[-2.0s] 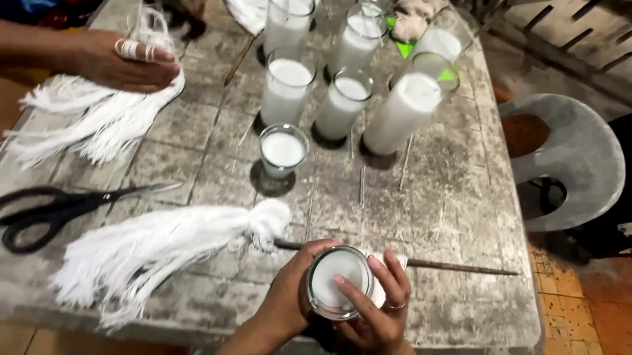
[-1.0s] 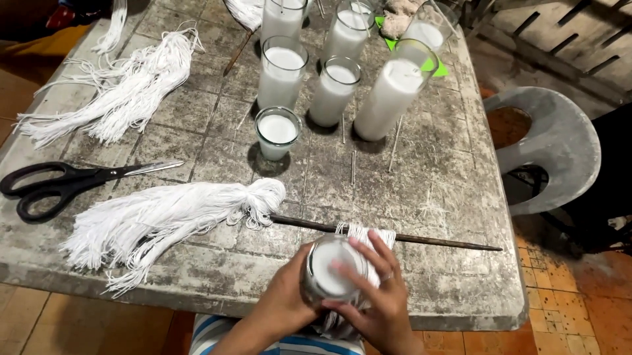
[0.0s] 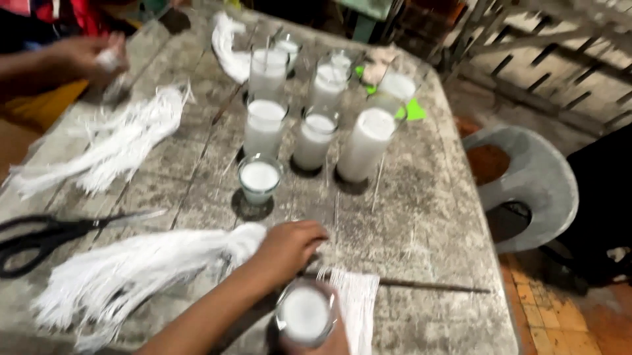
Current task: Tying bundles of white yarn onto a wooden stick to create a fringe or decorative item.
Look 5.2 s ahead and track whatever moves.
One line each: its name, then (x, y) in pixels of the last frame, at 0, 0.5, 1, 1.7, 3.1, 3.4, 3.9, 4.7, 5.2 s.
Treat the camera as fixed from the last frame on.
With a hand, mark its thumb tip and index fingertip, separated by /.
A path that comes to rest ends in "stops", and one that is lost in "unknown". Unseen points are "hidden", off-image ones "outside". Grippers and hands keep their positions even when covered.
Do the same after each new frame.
small glass with white candle wax: hidden hidden (293, 310) (287, 310) (319, 277) (360, 224) (429, 153) (431, 146) (429, 147)
short thin pale stick: (335, 209) (321, 218) (303, 231) (308, 231) (308, 231) hidden hidden hidden hidden
left hand: (321, 240)/(328, 240) (331, 218)/(331, 218) (305, 236)/(310, 223) (266, 308)/(266, 299) (316, 214)/(314, 186) (364, 142)/(361, 116) unknown

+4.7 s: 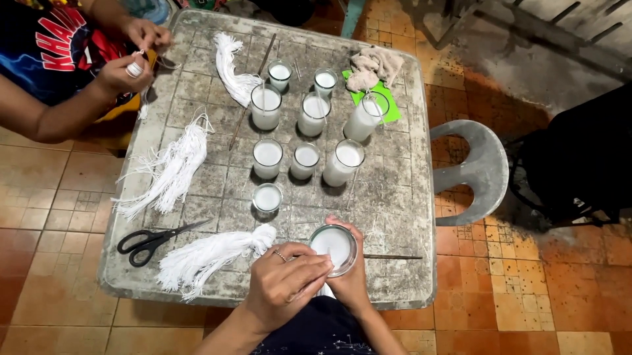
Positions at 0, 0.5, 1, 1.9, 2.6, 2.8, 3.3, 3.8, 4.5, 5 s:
small glass with white candle wax: (333, 249) (331, 252) (332, 253) (398, 213) hidden hidden hidden hidden (349, 290) (321, 264)
left hand: (329, 267)/(328, 265) (328, 258)/(330, 256) (315, 252)/(320, 240) (422, 198)/(421, 182) unknown
right hand: (313, 263)/(338, 225) (310, 264)/(335, 226) (309, 272)/(338, 228) (398, 248)/(401, 139) unknown

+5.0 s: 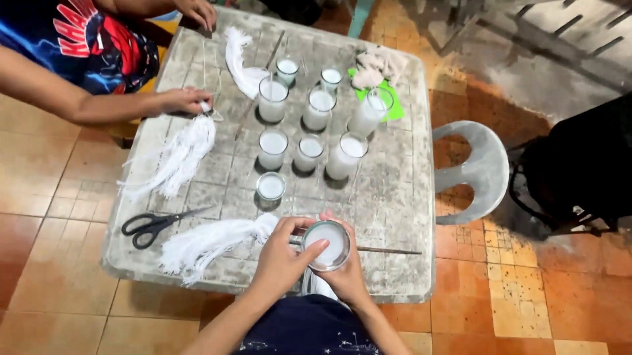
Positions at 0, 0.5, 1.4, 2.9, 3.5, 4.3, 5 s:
small glass with white candle wax: (326, 246) (322, 245) (314, 241) (328, 210) (322, 198) (333, 219) (331, 220)
left hand: (324, 243)/(317, 226) (323, 245)/(311, 227) (293, 226)/(301, 231) (321, 193)/(326, 190) (309, 195)/(309, 193) (329, 216)/(323, 206) (331, 218)/(321, 208)
right hand: (306, 262)/(330, 219) (304, 261)/(328, 222) (304, 255)/(319, 221) (331, 226)/(340, 214) (338, 203)/(336, 197) (345, 212)/(342, 203) (338, 211)/(338, 202)

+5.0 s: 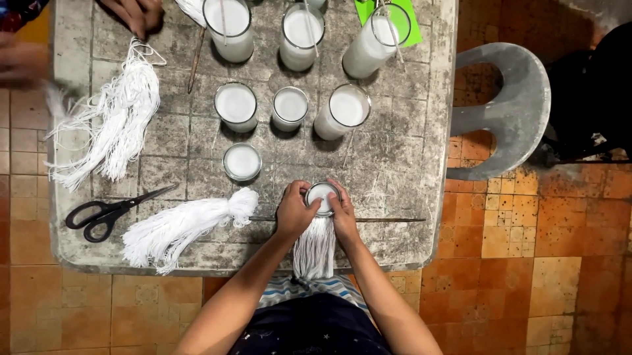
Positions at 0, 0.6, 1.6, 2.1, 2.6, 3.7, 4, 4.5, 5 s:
small glass with white candle wax: (321, 200) (329, 203) (331, 202) (331, 201) (331, 202) (333, 201) (337, 201) (327, 201) (326, 202)
left hand: (320, 201)/(308, 188) (313, 198)/(310, 184) (317, 197)/(318, 189) (317, 196)/(318, 189) (316, 196)/(317, 190) (310, 212)/(309, 208) (329, 192)/(333, 176) (313, 211)/(310, 209) (321, 188)/(324, 182)
right hand: (329, 193)/(329, 179) (355, 194)/(349, 183) (330, 201)/(340, 182) (335, 200)/(340, 184) (331, 201)/(340, 183) (378, 171)/(356, 164) (374, 195)/(357, 196) (371, 171)/(336, 167) (343, 195)/(344, 191)

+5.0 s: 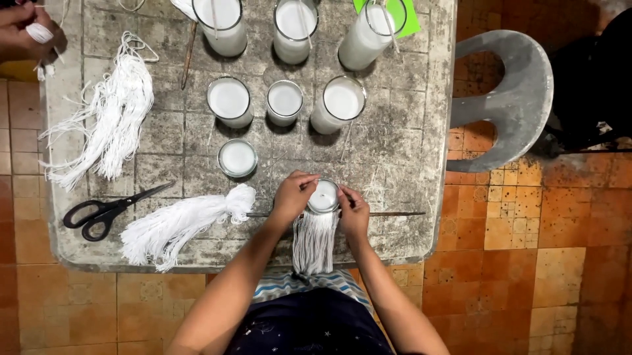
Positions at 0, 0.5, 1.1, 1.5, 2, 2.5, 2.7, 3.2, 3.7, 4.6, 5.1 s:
left hand: (316, 182)/(319, 176) (313, 184)/(316, 177) (313, 188)/(317, 177) (317, 186)/(316, 181) (312, 190)/(314, 182) (312, 188)/(313, 182) (312, 186)/(312, 181) (292, 182)/(304, 181) (309, 191)/(312, 184) (324, 196)/(315, 195) (325, 197)/(312, 195)

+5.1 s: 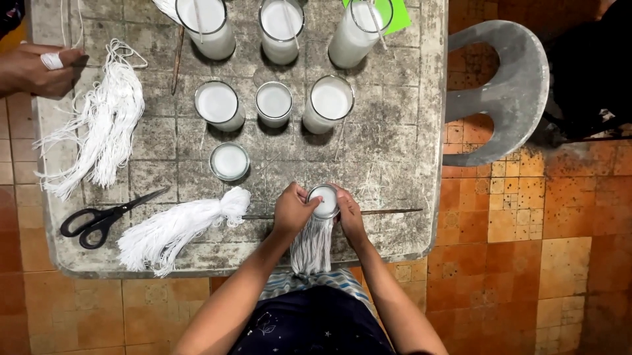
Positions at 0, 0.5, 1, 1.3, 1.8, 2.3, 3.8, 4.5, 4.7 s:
small glass with white candle wax: (322, 201) (323, 201) (323, 203) (322, 205) (318, 202) (319, 201) (319, 184) (274, 157) (273, 158)
left hand: (318, 199)/(305, 198) (318, 200)/(305, 199) (319, 199)/(305, 198) (289, 199)/(284, 199) (301, 208)/(300, 194) (317, 205)/(304, 192) (270, 194)/(269, 178) (272, 198)/(274, 197) (294, 194)/(297, 189)
right hand: (339, 191)/(329, 185) (340, 191)/(329, 184) (344, 189)/(332, 187) (339, 210)/(349, 189) (301, 214)/(331, 188) (308, 209)/(334, 195) (302, 196)/(333, 177) (256, 184)/(287, 149) (306, 194)/(327, 172)

